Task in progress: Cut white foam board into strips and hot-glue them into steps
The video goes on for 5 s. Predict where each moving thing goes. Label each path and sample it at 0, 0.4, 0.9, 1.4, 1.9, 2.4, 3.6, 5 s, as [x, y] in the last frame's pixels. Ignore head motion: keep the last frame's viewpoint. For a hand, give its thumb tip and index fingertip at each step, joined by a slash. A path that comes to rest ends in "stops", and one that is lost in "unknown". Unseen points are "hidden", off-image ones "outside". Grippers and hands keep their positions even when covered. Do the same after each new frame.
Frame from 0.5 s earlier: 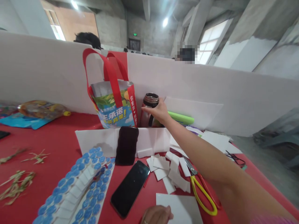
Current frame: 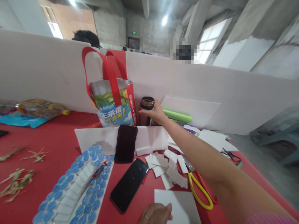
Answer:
steel thermos lid with red lining: hidden outside outside outside outside outside outside [199, 176]
right hand: [139, 112]/[146, 102] [139, 112]/[148, 102] [140, 114]/[149, 103] [141, 114]/[150, 105] [151, 114]/[160, 103] outside/[205, 198] outside/[203, 214] [213, 185]/[200, 174]

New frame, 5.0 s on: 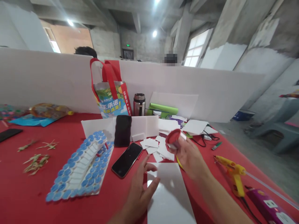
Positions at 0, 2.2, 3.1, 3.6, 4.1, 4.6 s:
steel thermos lid with red lining: [173, 140] [141, 95] stops

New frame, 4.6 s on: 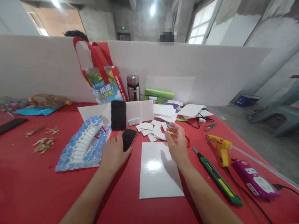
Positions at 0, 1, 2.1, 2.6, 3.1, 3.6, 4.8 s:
left hand: [129, 145]/[120, 133] [131, 151]/[126, 132] [143, 160]/[144, 148] [134, 149]/[126, 133] [144, 153]/[138, 136] [149, 168]/[159, 155] [121, 158]/[134, 151]
right hand: [167, 131]/[170, 125] [161, 136]/[163, 127] [175, 128]/[176, 125] [171, 131]/[170, 127] stops

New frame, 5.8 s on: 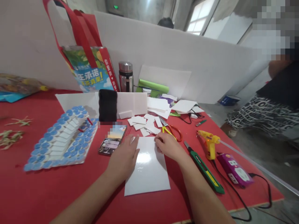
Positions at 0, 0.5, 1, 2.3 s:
small white foam board strip: [153, 129] [153, 129] [155, 125] [138, 136]
left hand: [137, 147]/[138, 138] [137, 148]/[140, 141] [139, 147]/[140, 138] [133, 137]/[132, 128]
right hand: [158, 141]/[157, 145] [152, 132]/[155, 125] [157, 130]/[159, 125] [143, 142]/[144, 135]

